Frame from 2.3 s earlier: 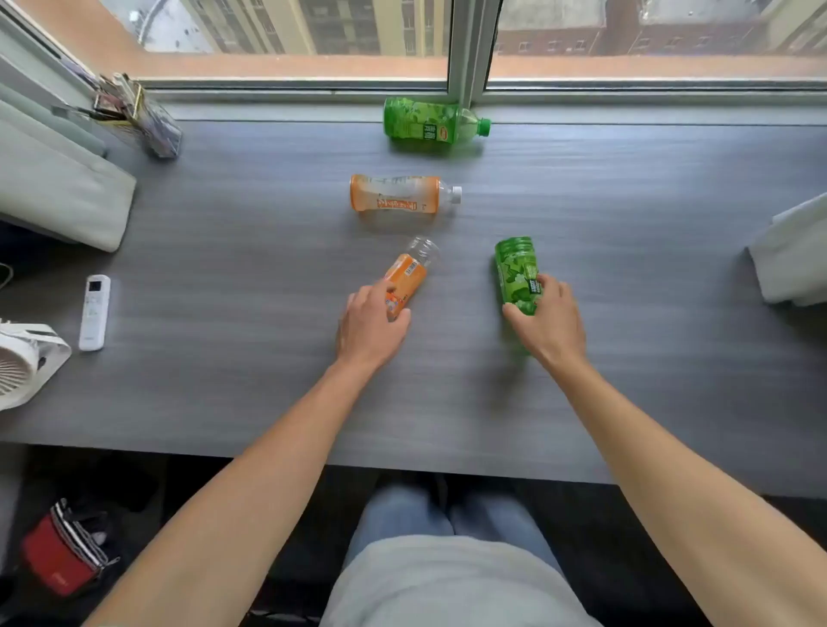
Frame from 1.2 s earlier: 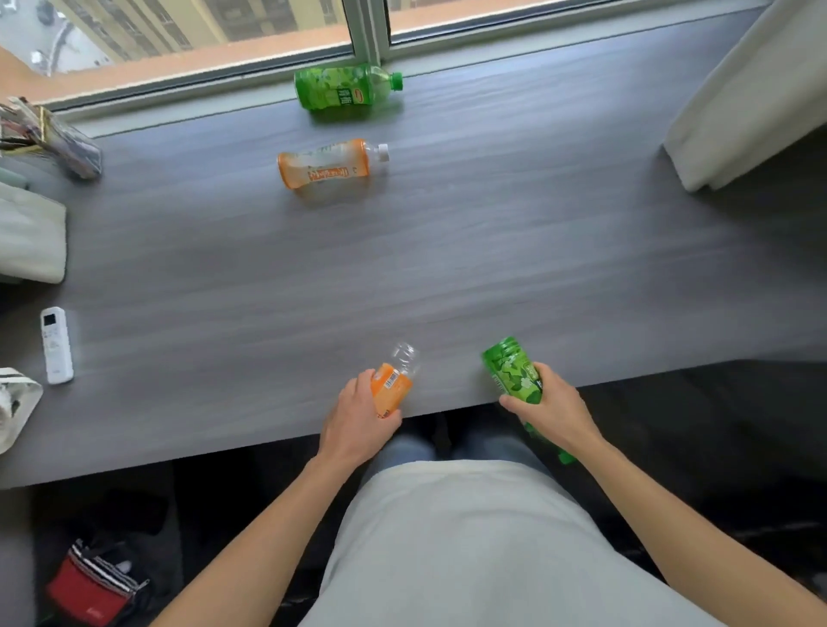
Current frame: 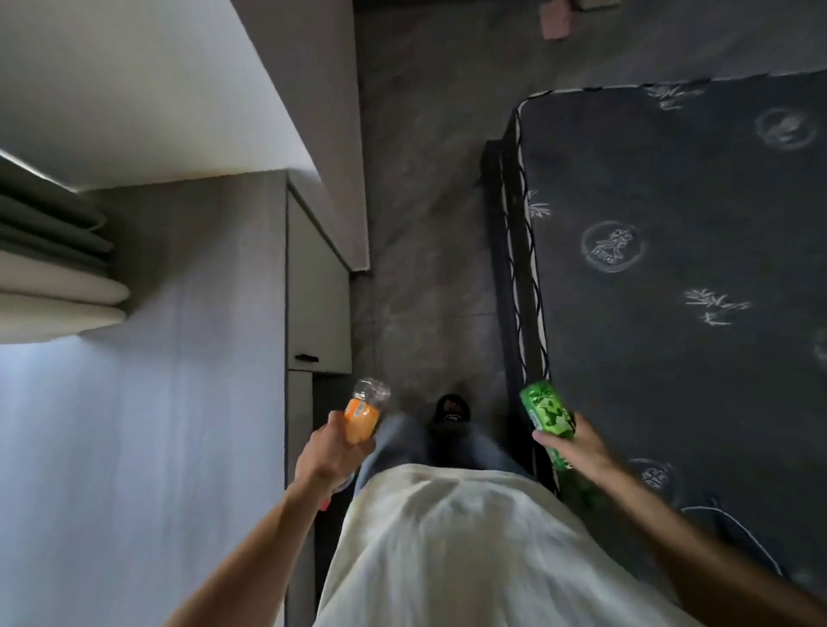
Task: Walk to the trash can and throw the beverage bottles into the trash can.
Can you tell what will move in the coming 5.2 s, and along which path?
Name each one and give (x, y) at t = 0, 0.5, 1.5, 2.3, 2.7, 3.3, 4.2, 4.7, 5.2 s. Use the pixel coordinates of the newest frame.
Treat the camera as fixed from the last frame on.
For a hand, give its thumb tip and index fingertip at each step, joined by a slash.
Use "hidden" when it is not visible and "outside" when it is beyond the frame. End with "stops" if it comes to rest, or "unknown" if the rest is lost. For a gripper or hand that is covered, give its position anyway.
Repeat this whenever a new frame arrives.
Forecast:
clear bottle with orange label and red cap: (355, 429) (342, 329) (378, 91) outside outside outside outside outside outside
green plastic bottle: (556, 427) (525, 252) (548, 12) outside outside outside outside outside outside
left hand: (375, 440)/(348, 427) (361, 335)/(337, 334) (395, 94)/(370, 100) outside outside outside outside outside outside
right hand: (535, 442)/(549, 430) (505, 268)/(520, 268) (527, 42)/(540, 57) (555, 10)/(566, 28) outside outside outside outside outside

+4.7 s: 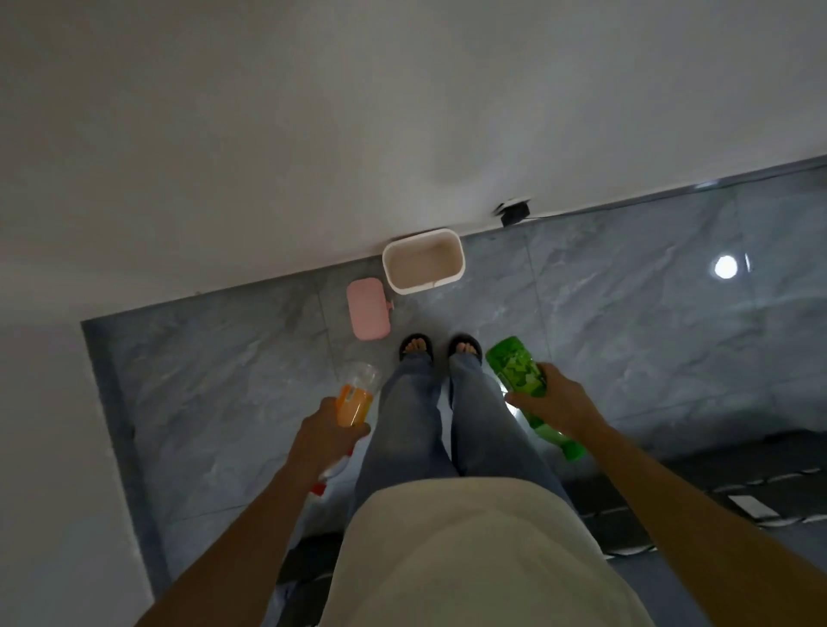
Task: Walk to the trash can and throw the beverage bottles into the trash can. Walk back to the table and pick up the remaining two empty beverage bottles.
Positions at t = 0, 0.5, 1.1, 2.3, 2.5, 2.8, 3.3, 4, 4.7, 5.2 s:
clear bottle with orange label and red cap: (349, 414) (396, 308) (405, 292) (429, 256) (428, 263) (429, 267) (422, 274) (422, 274) hidden hidden
green plastic bottle: (531, 392) (457, 267) (418, 266) hidden hidden hidden (417, 262) (417, 262) (417, 262) hidden
left hand: (368, 427)/(342, 409) (410, 313)/(394, 306) (415, 297)/(403, 285) (428, 266)/(426, 244) (429, 273)/(424, 255) (432, 274)/(428, 260) (416, 299)/(418, 299) (388, 492)/(393, 488) outside outside
right hand: (506, 398)/(530, 372) (450, 284)/(461, 260) (413, 273)/(412, 256) (441, 283)/(438, 280) (441, 285)/(438, 282) (441, 284)/(437, 281) (449, 300)/(448, 297) (539, 394)/(537, 395) (328, 482)/(340, 473) (271, 470)/(288, 468)

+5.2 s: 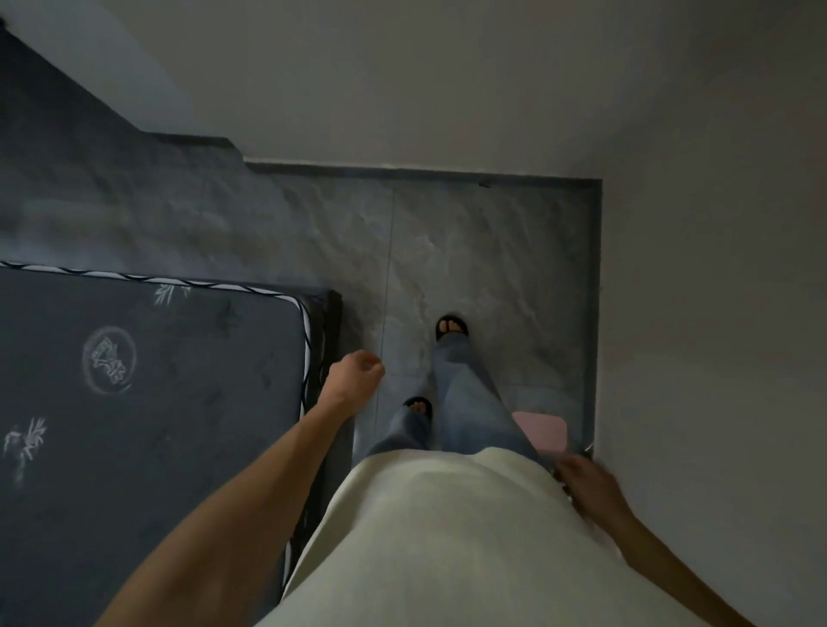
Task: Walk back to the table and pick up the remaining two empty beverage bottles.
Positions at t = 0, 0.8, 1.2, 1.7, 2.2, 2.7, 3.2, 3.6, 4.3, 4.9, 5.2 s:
left hand: (378, 367)/(381, 367) (316, 381)/(321, 387) (236, 252)/(245, 256) (162, 191)/(175, 199) (108, 230)/(107, 220) outside outside outside outside outside outside
right hand: (563, 472)/(557, 483) (387, 176)/(390, 183) (380, 149)/(385, 157) (264, 56)/(272, 66) (55, 32)/(58, 40) (51, 21)/(68, 34) outside outside outside outside outside

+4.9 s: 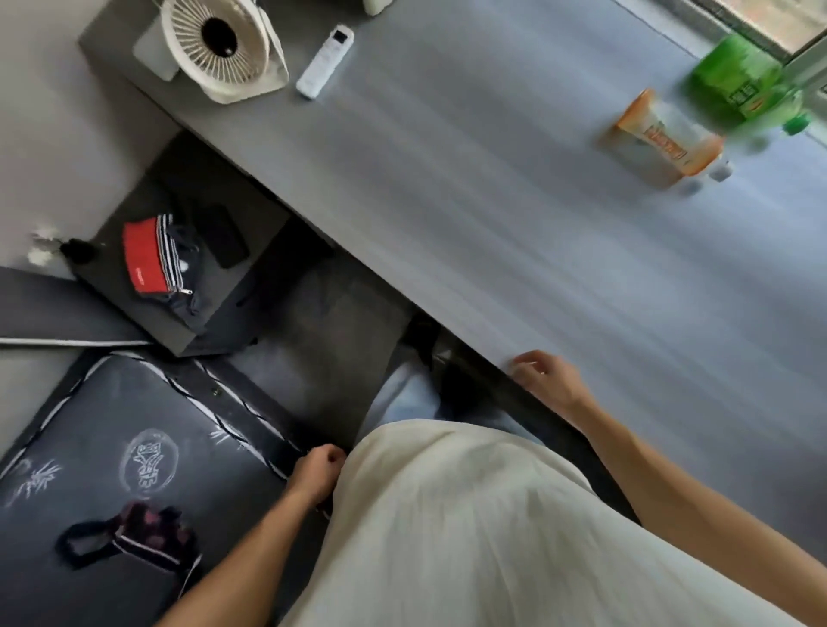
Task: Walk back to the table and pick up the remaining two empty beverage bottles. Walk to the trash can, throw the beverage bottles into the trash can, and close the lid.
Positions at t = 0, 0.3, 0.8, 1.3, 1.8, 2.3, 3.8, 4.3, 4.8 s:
orange and white bottle with white cap: (672, 136) (672, 136) (672, 136) (672, 136) (667, 146) (599, 174) (579, 470) (588, 491) (697, 588)
green plastic bottle: (749, 85) (749, 85) (749, 85) (749, 85) (746, 96) (714, 183) (400, 596) outside outside
left hand: (343, 459)/(349, 461) (362, 346)/(365, 351) (527, 223)/(529, 221) (681, 129)/(698, 106) (651, 150)/(672, 130) (594, 194)/(589, 171) (560, 485)/(574, 461) (569, 505)/(583, 484) (686, 604)/(696, 576)
right hand: (519, 368)/(514, 368) (531, 385)/(522, 385) (635, 304)/(634, 296) (756, 102)/(773, 83) (711, 110)/(758, 76) (687, 174)/(716, 186) (415, 568)/(404, 574) outside outside

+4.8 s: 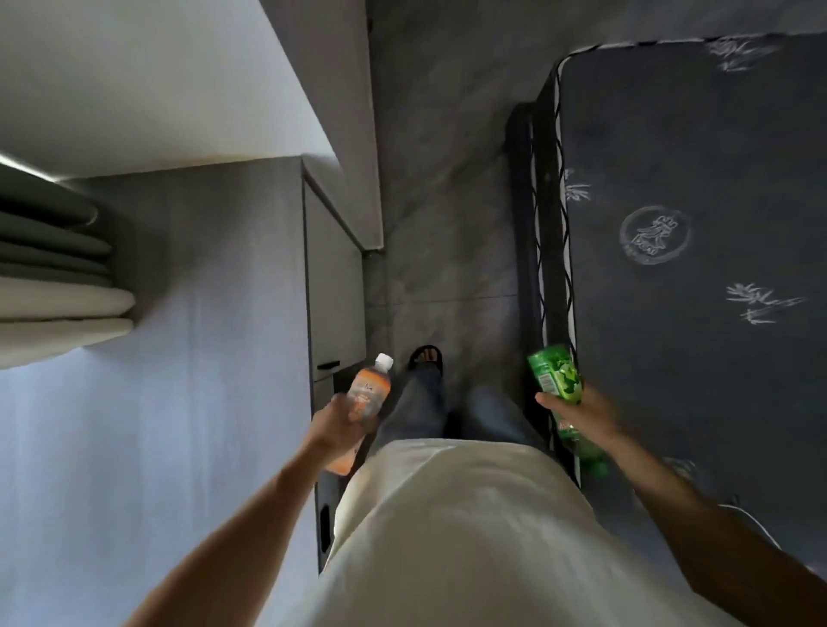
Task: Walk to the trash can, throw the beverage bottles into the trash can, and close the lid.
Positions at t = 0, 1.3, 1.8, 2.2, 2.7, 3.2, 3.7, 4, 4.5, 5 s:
orange and white bottle with white cap: (360, 407) (384, 133) outside outside outside outside outside outside outside outside
green plastic bottle: (567, 405) (577, 39) (620, 21) outside outside outside outside outside outside outside
left hand: (376, 419)/(353, 411) (405, 128)/(377, 137) outside outside outside outside outside outside outside outside
right hand: (537, 398)/(551, 400) (548, 31)/(565, 48) (593, 11)/(608, 31) outside outside outside outside outside outside outside

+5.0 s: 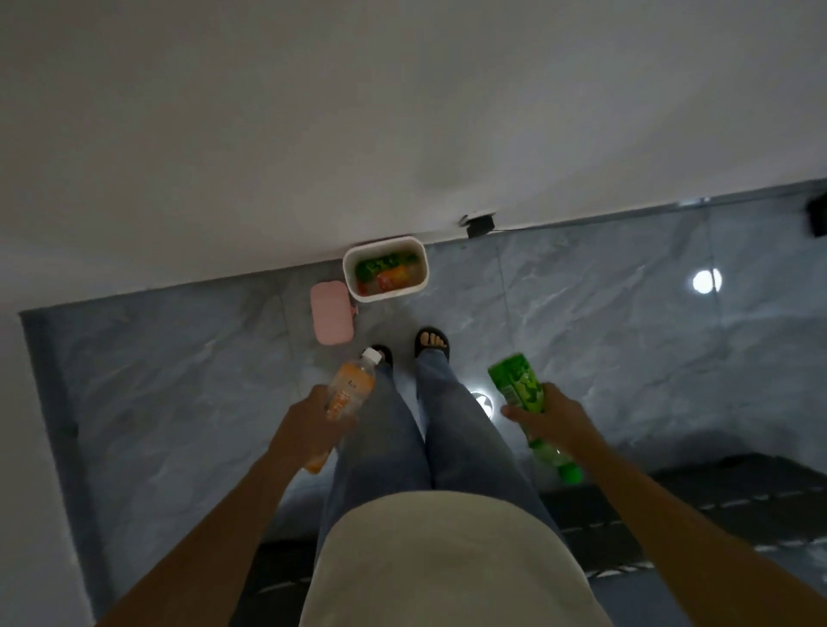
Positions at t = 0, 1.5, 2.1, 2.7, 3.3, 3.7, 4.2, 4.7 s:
orange and white bottle with white cap: (342, 402) (385, 308) (397, 269) (391, 279) (387, 280) (387, 280) (387, 280) hidden
green plastic bottle: (534, 414) (384, 264) stops
pink trash can lid: (332, 313) (332, 313) (332, 313) (332, 313) (332, 313) (329, 314) (318, 330) (343, 254)
left hand: (357, 416)/(331, 399) (385, 315)/(377, 294) (400, 283)/(389, 260) (385, 282)/(384, 271) (352, 333)/(346, 331) (347, 336)/(349, 334) (323, 358)/(325, 354) (359, 281)/(371, 275)
right hand: (500, 408)/(527, 401) (388, 270)/(382, 252) (412, 297)/(402, 286) (409, 295)/(398, 287) (354, 321)/(340, 312) (351, 314)/(349, 314) (340, 345)/(333, 339) (371, 299)/(373, 294)

